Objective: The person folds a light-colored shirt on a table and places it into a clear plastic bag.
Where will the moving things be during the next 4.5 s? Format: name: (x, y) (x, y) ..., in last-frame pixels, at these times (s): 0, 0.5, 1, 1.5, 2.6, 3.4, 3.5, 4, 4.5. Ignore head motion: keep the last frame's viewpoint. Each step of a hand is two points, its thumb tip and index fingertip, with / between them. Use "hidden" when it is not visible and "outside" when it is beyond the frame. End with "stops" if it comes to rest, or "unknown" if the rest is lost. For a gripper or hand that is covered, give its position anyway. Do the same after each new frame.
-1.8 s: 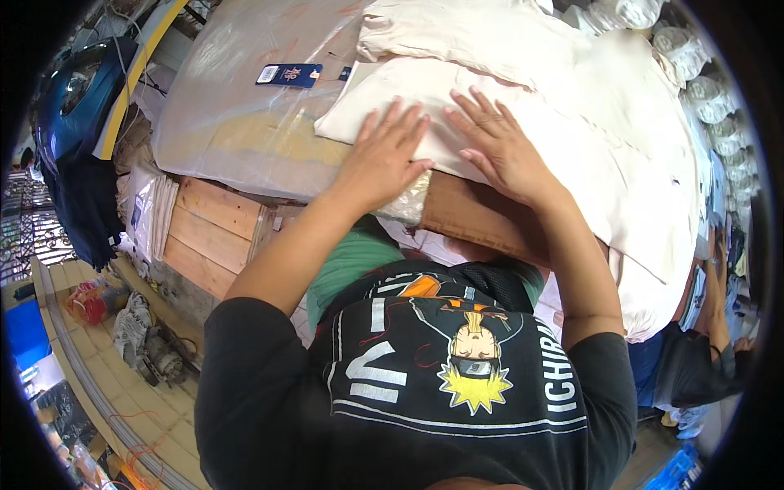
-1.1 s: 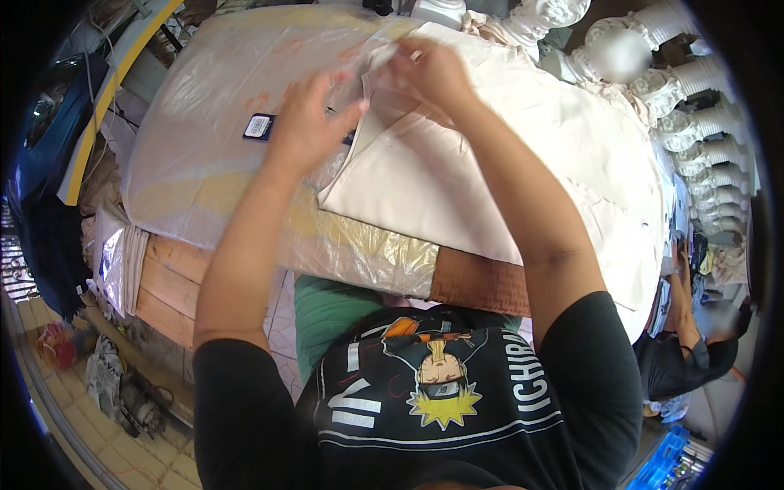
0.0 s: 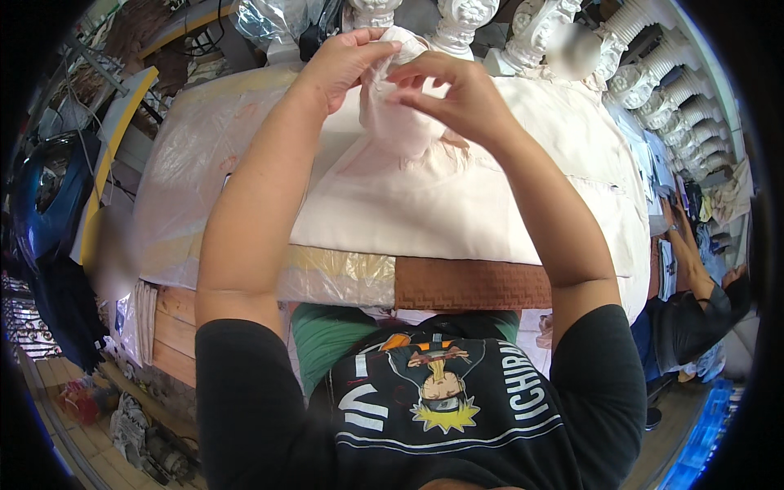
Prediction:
cream long-sleeved shirt: (447, 165) (446, 162) (457, 160) (462, 162) (467, 174) (472, 179) stops
left hand: (399, 35)/(399, 38) (392, 64)/(386, 65) (379, 86)/(401, 87) (373, 56)/(386, 42) (518, 274)/(523, 234) (387, 151)/(378, 154) (386, 149)/(378, 150) (428, 156)/(440, 150) (423, 171)/(430, 150)
right hand: (395, 98)/(400, 80) (435, 28)/(425, 18) outside/(469, 3) (498, 47)/(497, 37) (539, 172)/(532, 159) (547, 193)/(542, 193) (552, 195)/(548, 194) (546, 191)/(533, 171) (573, 178)/(569, 155)

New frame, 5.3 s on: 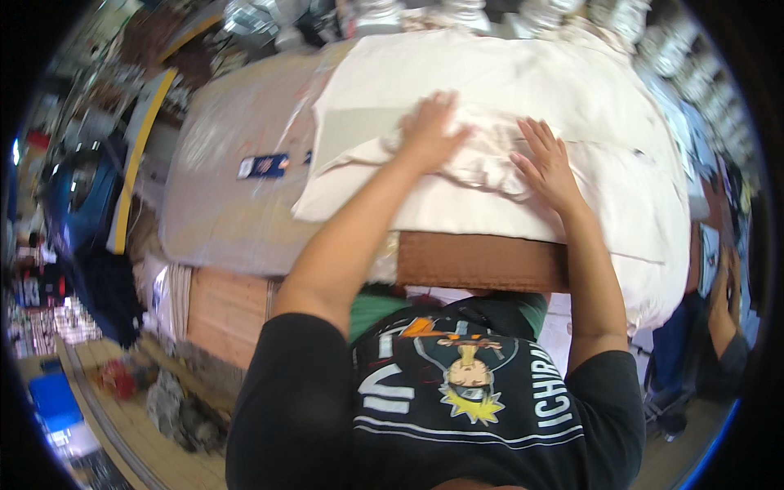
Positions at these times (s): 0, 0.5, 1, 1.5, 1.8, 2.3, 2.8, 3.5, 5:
cream long-sleeved shirt: (490, 145) (496, 155) (490, 160) (483, 155) (475, 140) (480, 144) (478, 163) (512, 178) (488, 168)
left hand: (473, 130)/(451, 94) (370, 32)/(354, 35) (390, 47)/(370, 53) (393, 5)/(398, 7) outside (304, 22)/(313, 4) (314, 248)/(296, 217) (252, 183)/(249, 178) (477, 136)/(465, 107)
right hand: (513, 157)/(521, 125) (633, 78)/(634, 70) (608, 61)/(601, 52) (627, 61)/(629, 56) (682, 110)/(682, 100) (676, 169)/(674, 160) (652, 227)/(651, 215) (674, 226)/(674, 214) (637, 168)/(650, 149)

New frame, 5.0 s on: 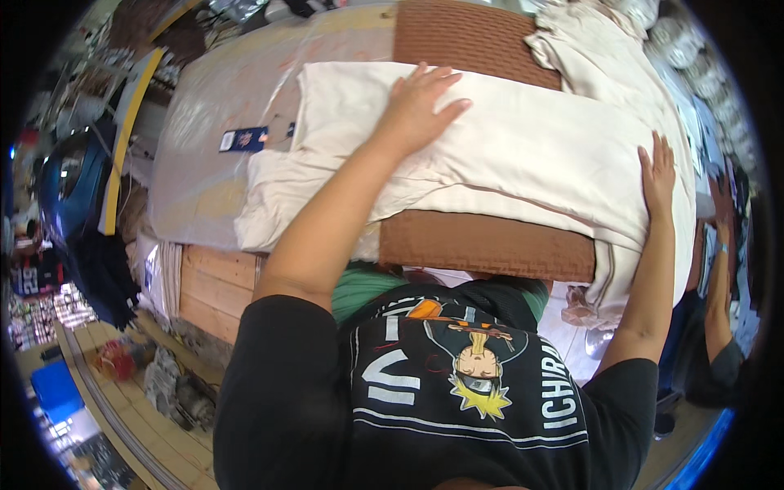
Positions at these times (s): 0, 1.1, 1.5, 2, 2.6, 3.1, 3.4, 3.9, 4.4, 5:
cream long-sleeved shirt: (478, 141) (415, 153) (413, 179) (452, 196) (507, 201) (530, 190) (498, 152) (459, 144) (469, 150) (461, 143)
left hand: (466, 107)/(453, 76) (257, 217)/(248, 202) (321, 332)/(317, 323) (300, 353)/(301, 346) (300, 298)/(306, 296) (292, 278)/(301, 271) (280, 228)/(288, 190) (332, 117)/(336, 110) (412, 139)/(402, 114) (332, 116)/(338, 101)
right hand: (641, 149)/(656, 131) (272, 189)/(258, 178) (359, 341)/(319, 314) (396, 366)/(397, 361) (391, 379)/(386, 364) (400, 288)/(394, 267) (343, 231)/(340, 200) (497, 33)/(488, 35) (505, 118)/(508, 116) (523, 118)/(526, 99)

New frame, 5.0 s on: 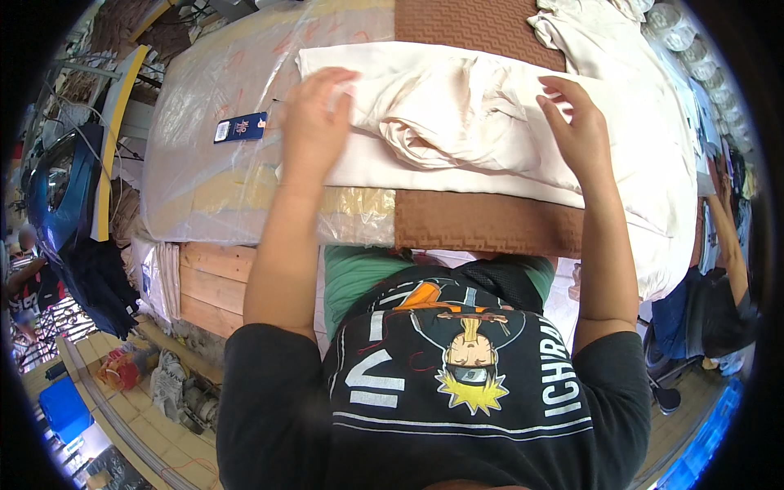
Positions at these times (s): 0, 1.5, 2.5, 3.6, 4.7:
cream long-sleeved shirt: (478, 122) (475, 126) (476, 135) (476, 135) (449, 130)
left hand: (346, 92)/(351, 76) (459, 125)/(439, 62) (490, 116)/(480, 70) (634, 191)/(640, 147) (614, 125)/(610, 108)
right hand: (541, 99)/(543, 81) (552, 72)/(550, 81) (512, 102)/(527, 70) (663, 167)/(660, 176) (659, 174)/(659, 160)

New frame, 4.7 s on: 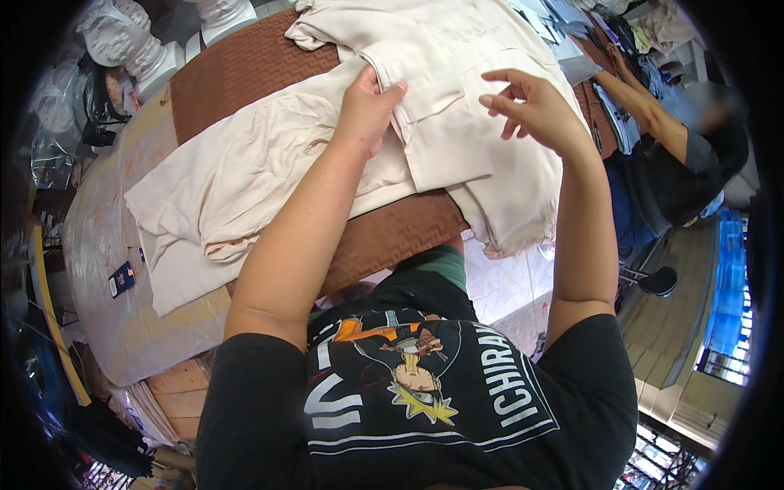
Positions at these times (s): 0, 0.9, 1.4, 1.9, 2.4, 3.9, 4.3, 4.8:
cream long-sleeved shirt: (312, 159) (303, 156) (302, 157) (300, 153) (295, 159) (298, 158) (293, 167) (299, 171)
left hand: (408, 81)/(400, 65) (390, 92)/(381, 47) (401, 102)/(407, 62) (399, 105)/(405, 63) (404, 113)/(408, 62) (470, 139)/(415, 95) (441, 143)/(422, 122) (441, 139)/(422, 136)
right hand: (483, 99)/(485, 81) (443, 101)/(437, 88) (440, 100)/(436, 83) (429, 96)/(431, 87) (481, 145)/(485, 132) (463, 135)/(441, 120) (418, 50)/(400, 50) (455, 56)/(405, 50)

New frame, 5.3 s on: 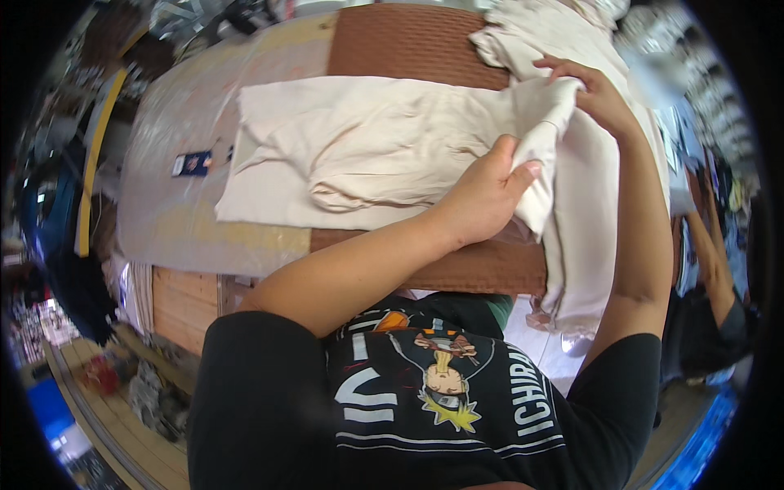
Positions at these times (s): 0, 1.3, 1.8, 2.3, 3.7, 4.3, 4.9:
cream long-sleeved shirt: (392, 149) (313, 152) (320, 151) (321, 156) (312, 157) (304, 156) (304, 156)
left hand: (539, 165)/(531, 165) (251, 192)/(251, 184) (235, 182)/(226, 162) (349, 126)/(354, 102) (407, 155)/(419, 123) (324, 109)/(306, 77) (305, 112)/(279, 84)
right hand: (562, 95)/(550, 84) (296, 81)/(301, 76) (295, 81)/(305, 69) (419, 131)/(423, 119) (401, 213)/(404, 201) (348, 119)/(357, 76) (434, 99)/(453, 77)

